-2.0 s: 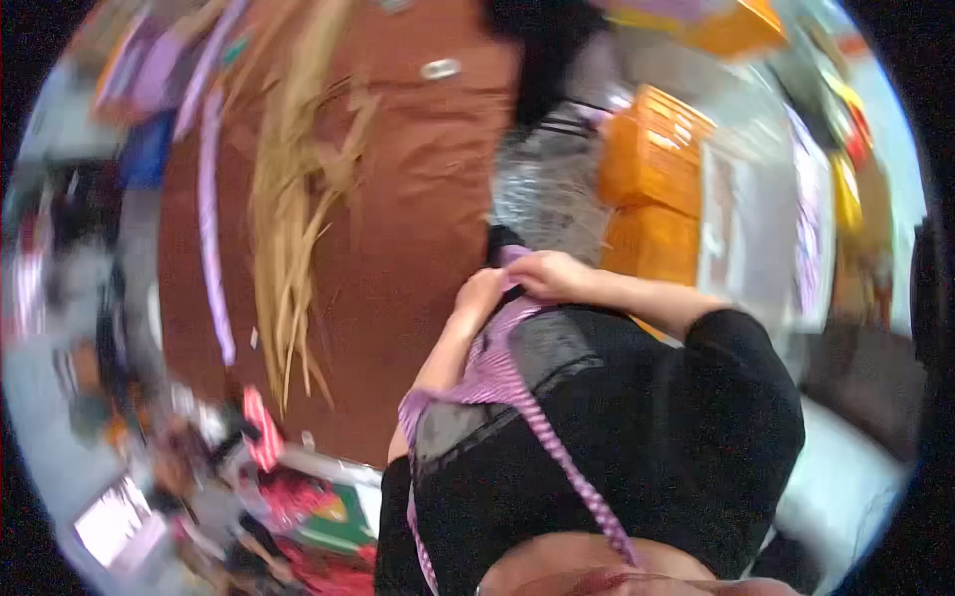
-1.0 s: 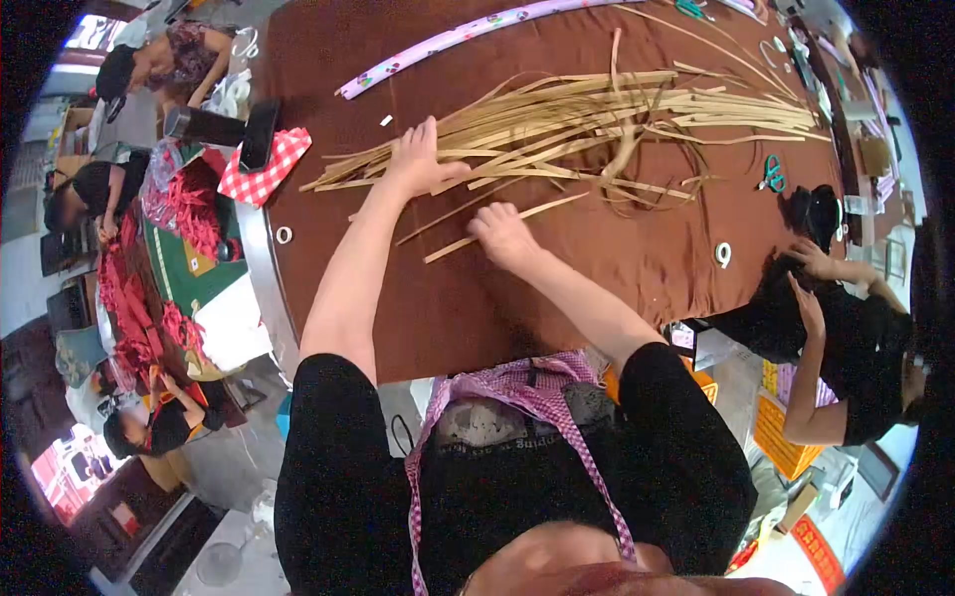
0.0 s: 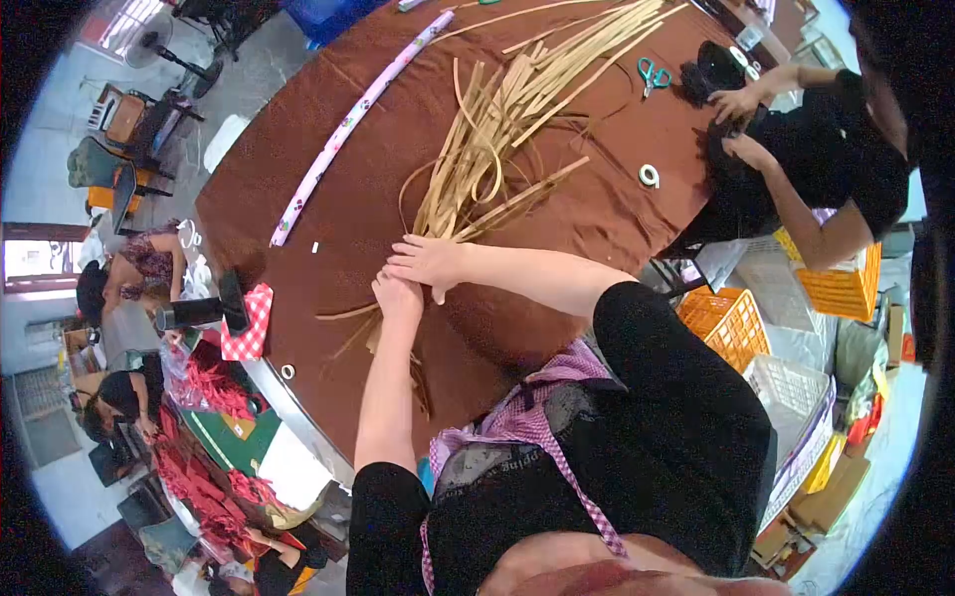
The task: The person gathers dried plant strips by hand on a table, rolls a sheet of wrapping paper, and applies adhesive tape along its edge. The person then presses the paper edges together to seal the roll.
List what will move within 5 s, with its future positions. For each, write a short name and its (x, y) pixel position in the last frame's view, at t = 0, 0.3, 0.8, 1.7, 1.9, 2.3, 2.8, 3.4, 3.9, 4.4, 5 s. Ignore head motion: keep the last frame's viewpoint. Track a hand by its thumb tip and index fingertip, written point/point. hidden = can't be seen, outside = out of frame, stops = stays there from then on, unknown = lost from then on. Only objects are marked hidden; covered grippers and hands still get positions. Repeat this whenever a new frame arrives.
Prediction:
bundle of tan dried plant strips: (470, 171) (483, 228) (257, 325) (571, 112) (629, 41) (655, 31) outside (620, 7) (518, 142) (529, 119) (553, 98)
left hand: (414, 272)/(402, 265) (413, 306)/(401, 307) (274, 405)/(244, 378) (376, 85)/(380, 103) (468, 37)/(472, 52) (552, 58)/(549, 72) (596, 77)/(590, 77) (402, 24)/(405, 30) (285, 191)/(292, 211) (354, 145)/(365, 144) (358, 265)/(363, 264)
right hand: (440, 299)/(387, 267) (428, 311)/(394, 286) (241, 271)/(251, 250) (572, 128)/(539, 79) (571, 121)/(554, 93) (575, 90)/(574, 87) (584, 80)/(583, 74) (607, 34)/(600, 5) (598, 29)/outside (578, 14)/(577, 5) (565, 52)/(571, 46)

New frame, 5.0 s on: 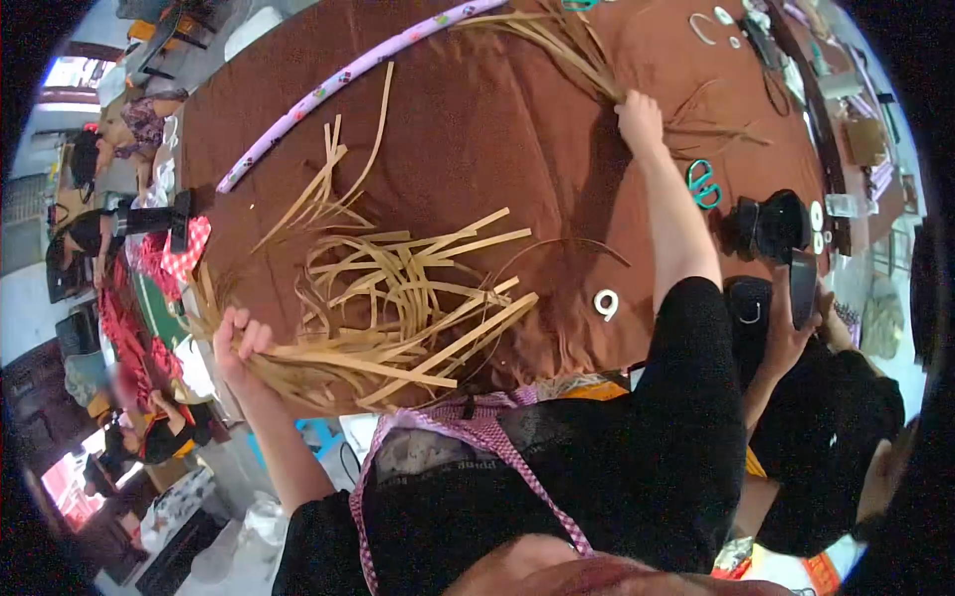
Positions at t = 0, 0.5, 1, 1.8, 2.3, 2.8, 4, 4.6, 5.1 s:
bundle of tan dried plant strips: (358, 335) (312, 395) (334, 382) hidden hidden (223, 264) (259, 384) (344, 400) (298, 318)
left hand: (221, 321)/(227, 320) (219, 370)/(234, 352) (293, 331)/(314, 324) unknown
right hand: (615, 106)/(628, 102) (502, 131)/(513, 134) (347, 389)/(343, 364) unknown

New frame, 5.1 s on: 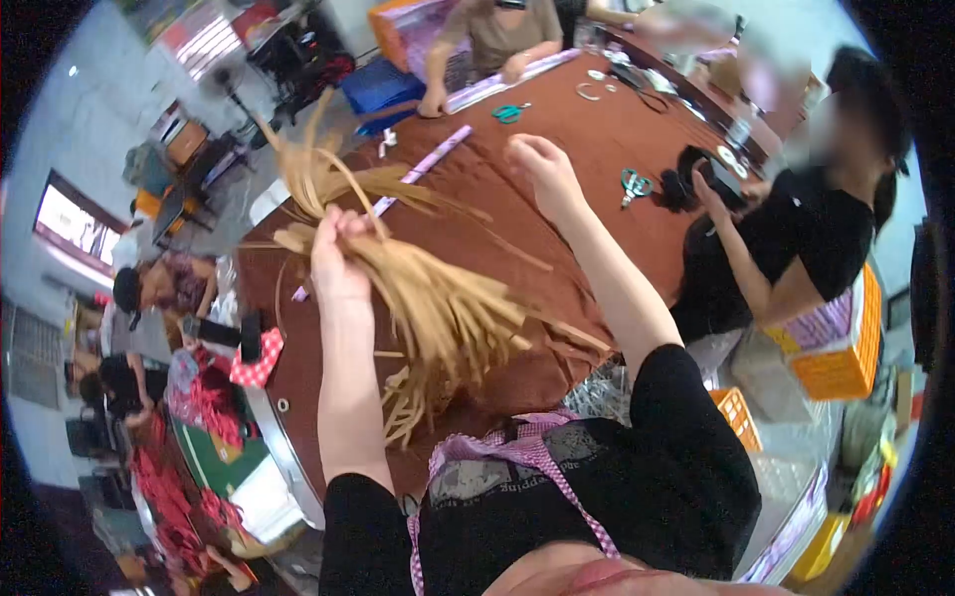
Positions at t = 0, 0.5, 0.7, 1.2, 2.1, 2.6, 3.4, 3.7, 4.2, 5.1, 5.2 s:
bundle of tan dried plant strips: (403, 283) (357, 299) (347, 313) (388, 339) (634, 299) (766, 312) (774, 384) (782, 417) (790, 421) (675, 249) (667, 253)
left hand: (328, 202)/(334, 226) (269, 254)/(280, 278) (261, 262)/(271, 285) (302, 250)/(307, 259) (447, 238)/(457, 241) (384, 358)/(396, 354) (473, 294)/(475, 294) (501, 297)/(503, 296) (552, 314)/(554, 311) (698, 384)/(678, 290) (691, 402)/(685, 331)
right hand: (511, 143)/(505, 136) (360, 355)/(335, 299) (358, 367)/(339, 340) (386, 395)/(379, 381) (743, 336)/(728, 329) (808, 338)/(778, 299) (777, 426)/(772, 416) (779, 456)/(770, 459) (784, 463)/(778, 459) (724, 233)/(714, 249) (712, 224)/(702, 237)

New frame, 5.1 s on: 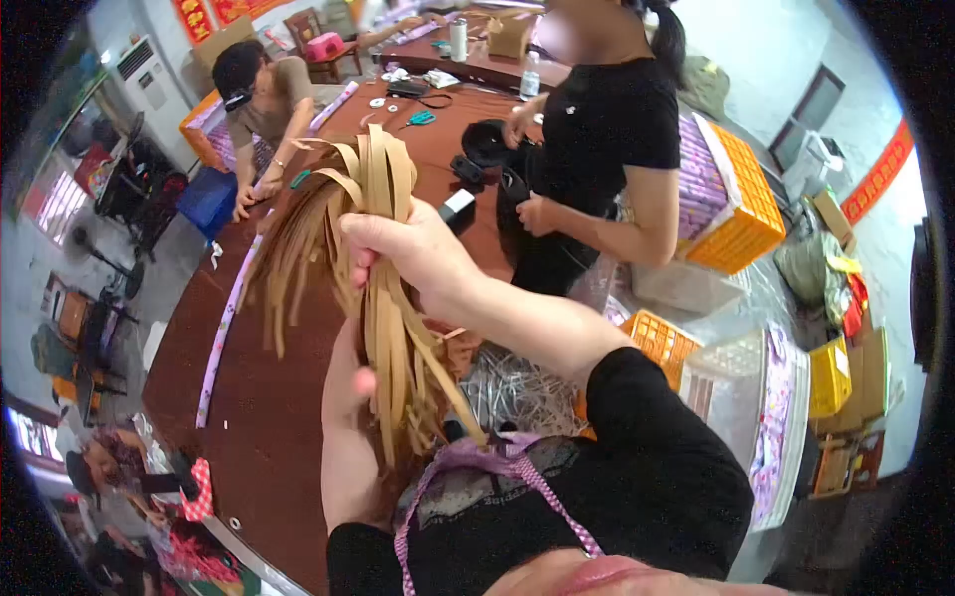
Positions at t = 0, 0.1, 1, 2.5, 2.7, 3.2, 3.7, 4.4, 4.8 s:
bundle of tan dried plant strips: (380, 246) (370, 257) (315, 323) (326, 332) (324, 337) (310, 335) (292, 335) stops
purple patterned wrapping paper roll: hidden hidden hidden hidden hidden (414, 94) (421, 184) (310, 260) (298, 421)
left hand: (374, 371)/(392, 283) (383, 389)/(420, 315) (290, 477)/(311, 450) (249, 384)/(221, 359) (287, 361)/(256, 321) (267, 365)/(262, 353) (272, 366)/(245, 347) (260, 330)/(261, 326) (271, 419)/(276, 416)
right hand: (345, 220)/(355, 237) (343, 217)/(350, 232) (209, 263)/(216, 272) (287, 307)/(288, 309) (285, 316)/(284, 320) (281, 310)/(285, 316) (383, 188)/(389, 164) (359, 296)/(350, 284) (367, 401)/(371, 399)

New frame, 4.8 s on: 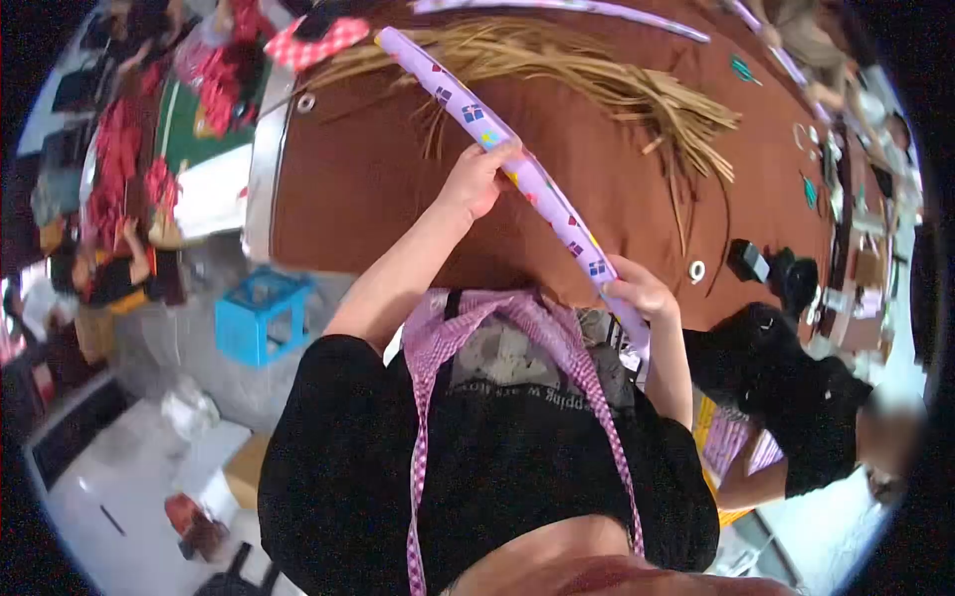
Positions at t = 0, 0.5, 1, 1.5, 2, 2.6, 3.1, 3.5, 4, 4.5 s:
purple patterned wrapping paper roll: (530, 179) (539, 223) (545, 220) (603, 248) (569, 262) (553, 250) (518, 237) (491, 232) (478, 227) (504, 237)
left hand: (515, 139)/(518, 140) (467, 202)/(479, 205) (480, 228)/(486, 201) (445, 221)/(457, 202) (445, 217)/(459, 200) (443, 217)/(456, 198) (457, 238)/(454, 219) (466, 237)/(458, 218) (408, 218)/(407, 202) (449, 237)/(448, 219)
right hand: (602, 287)/(587, 263) (603, 254)/(597, 228) (599, 250)/(598, 226) (614, 230)/(616, 229) (603, 280)/(618, 263) (595, 257)/(608, 244) (610, 269)/(623, 257) (522, 262)/(527, 235) (518, 245)/(526, 227) (537, 250)/(556, 234)

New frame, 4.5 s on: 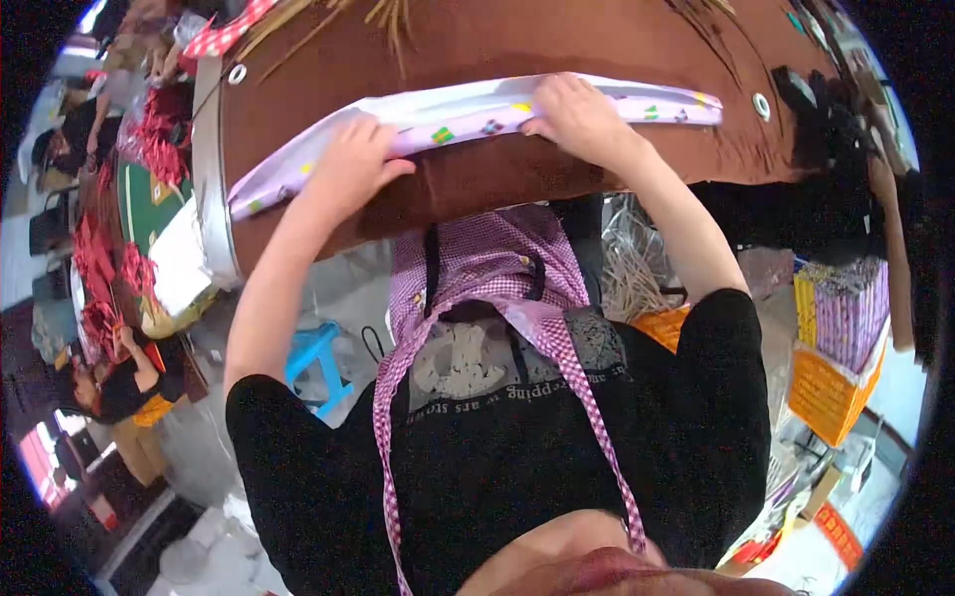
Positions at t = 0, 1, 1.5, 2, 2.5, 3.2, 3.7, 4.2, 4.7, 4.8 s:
purple patterned wrapping paper roll: (470, 119) (478, 79) (473, 96) (473, 108) (471, 111) (445, 107) (463, 98) (501, 92) (485, 96) (481, 98)
left hand: (402, 162)/(389, 138) (451, 104)/(442, 76) (463, 127)/(438, 99) (472, 142)/(444, 113) (479, 142)/(449, 113) (367, 144)/(357, 116) (371, 138)/(360, 111) (377, 135)/(367, 103) (396, 130)/(383, 101) (397, 130)/(382, 104)
right hand: (527, 129)/(540, 96) (583, 119)/(582, 83) (586, 125)/(591, 87) (602, 130)/(596, 97) (559, 121)/(550, 90) (565, 81)/(555, 68) (400, 141)/(400, 113) (655, 78)/(650, 67) (686, 57)/(688, 38) (604, 48)/(601, 21)

